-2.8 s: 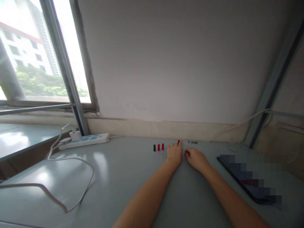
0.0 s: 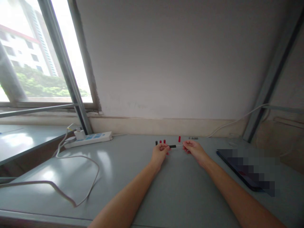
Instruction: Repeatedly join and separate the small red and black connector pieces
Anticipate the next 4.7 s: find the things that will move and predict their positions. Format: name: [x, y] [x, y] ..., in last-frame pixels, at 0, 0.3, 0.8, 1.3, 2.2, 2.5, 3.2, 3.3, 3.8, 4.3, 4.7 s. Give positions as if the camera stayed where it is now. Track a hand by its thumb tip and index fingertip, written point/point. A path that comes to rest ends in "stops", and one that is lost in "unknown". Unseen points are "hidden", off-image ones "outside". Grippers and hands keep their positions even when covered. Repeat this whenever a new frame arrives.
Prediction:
red connector piece: [180, 139] [180, 139] [180, 139] [180, 139] [179, 139] [174, 141] [173, 149] [173, 148] [173, 146] [174, 148] [177, 145]
black connector piece: [172, 146] [174, 147] [173, 143] [169, 142] stops
left hand: [170, 147]/[169, 147] [171, 147]/[170, 146] [163, 144]/[164, 144] [163, 145]/[165, 147] [171, 153]/[173, 155] [171, 152]/[171, 141] [170, 150]/[172, 148] [169, 149]/[172, 147] [170, 146]/[171, 145] [171, 149]/[173, 148] [169, 151]/[171, 151]
right hand: [182, 143]/[182, 145] [177, 147]/[178, 148] [173, 147]/[172, 147] [168, 147]/[168, 146] [178, 140]/[178, 140] [174, 143]/[173, 143] [175, 149]/[173, 150] [174, 148]/[174, 150] [181, 149]/[179, 150] [178, 149]/[176, 147] [178, 149]/[177, 148]

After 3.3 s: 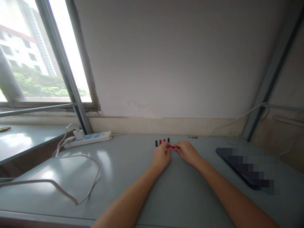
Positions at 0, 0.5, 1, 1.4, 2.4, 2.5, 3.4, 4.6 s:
red connector piece: [173, 147] [173, 145] [174, 147] [177, 144] [174, 141] [174, 141] [174, 141] [176, 140]
left hand: [169, 148]/[172, 146] [169, 145]/[171, 144] [171, 148]/[173, 147] [169, 150]/[171, 151] [168, 151]/[170, 153] stops
right hand: [174, 148]/[173, 149] [180, 148]/[179, 149] [178, 148]/[176, 146] [178, 148]/[177, 147] [178, 147]/[177, 148] [179, 146]/[177, 147] [177, 147]/[176, 149] [175, 149]/[174, 144]

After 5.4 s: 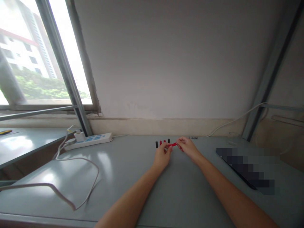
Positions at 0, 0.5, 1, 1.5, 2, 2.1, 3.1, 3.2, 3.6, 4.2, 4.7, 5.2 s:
red connector piece: [173, 145] [171, 146] [168, 146] [173, 152] [174, 153] [174, 153] [180, 140] stops
black connector piece: [169, 141] [169, 141] [169, 141] [169, 141] [169, 141] [169, 141] [169, 141] [169, 141] [169, 141] [169, 141] [169, 142] [172, 151]
left hand: [171, 146]/[172, 147] [168, 143]/[169, 147] [165, 141]/[167, 146] [172, 148]/[174, 151] [173, 150]/[176, 152] [174, 150]/[176, 151] [175, 152]/[174, 158] [175, 152]/[174, 158] [175, 152]/[174, 157] [169, 152]/[168, 156] [169, 152]/[168, 156] [171, 150]/[170, 146]
right hand: [175, 139]/[177, 142] [172, 145]/[173, 148] [174, 152]/[176, 151] [173, 150]/[174, 151] [172, 155]/[174, 156] [172, 155]/[174, 156] [179, 141]/[180, 142] [179, 141]/[180, 142] [183, 143]/[181, 143] [173, 148]/[173, 147] [170, 146]/[169, 146] [176, 154]/[176, 155]

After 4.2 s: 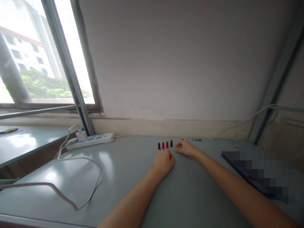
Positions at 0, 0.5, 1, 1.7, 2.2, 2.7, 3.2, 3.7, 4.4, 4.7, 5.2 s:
black connector piece: [171, 144] [172, 144] [175, 153] [177, 152] [175, 150] [175, 150] [176, 152] [189, 145] [184, 143] stops
left hand: [171, 154]/[170, 158] [172, 154]/[170, 158] [173, 152]/[173, 147] [173, 150]/[174, 152] [171, 147]/[172, 148] [172, 150]/[174, 148] [174, 152]/[175, 149] [175, 153]/[176, 154] [176, 154]/[177, 157] stops
right hand: [176, 150]/[176, 149] [172, 148]/[172, 148] [179, 156]/[178, 157] [180, 155]/[180, 154] [178, 154]/[178, 153] [177, 151]/[176, 152] [177, 154]/[176, 155] [188, 147]/[189, 149] [184, 146]/[184, 147] [183, 146]/[184, 147] [186, 147]/[185, 147]

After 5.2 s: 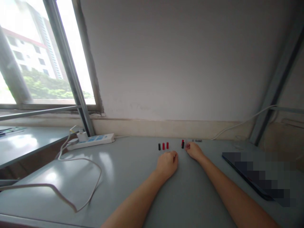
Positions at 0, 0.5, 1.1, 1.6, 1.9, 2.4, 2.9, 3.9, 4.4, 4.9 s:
red connector piece: [168, 146] [170, 148] [172, 150] [175, 148] [175, 149] [173, 149] [175, 151] [181, 147] stops
left hand: [177, 155]/[177, 157] [171, 153]/[167, 140] [167, 148]/[169, 149] [169, 145]/[171, 147] [173, 148]/[174, 148] [172, 148]/[172, 149] [177, 153]/[176, 151] [182, 148]/[181, 148] [182, 149]/[181, 148] [171, 154]/[167, 140]
right hand: [186, 148]/[185, 148] [185, 147]/[186, 148] [183, 150]/[184, 152] [178, 145]/[179, 153] [177, 144]/[178, 153] [177, 152]/[178, 153] [189, 152]/[188, 151] [187, 150]/[187, 151] stops

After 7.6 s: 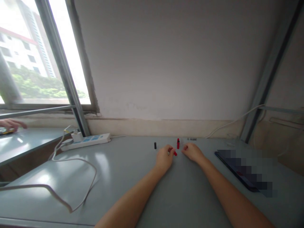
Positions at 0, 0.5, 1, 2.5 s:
red connector piece: [175, 153] [177, 148] stops
left hand: [173, 148]/[174, 151] [177, 144]/[177, 147] [178, 150]/[177, 151] [155, 145]/[156, 139]
right hand: [183, 150]/[183, 152] [183, 151]/[183, 152] [182, 151]/[182, 152] [177, 155]/[178, 157]

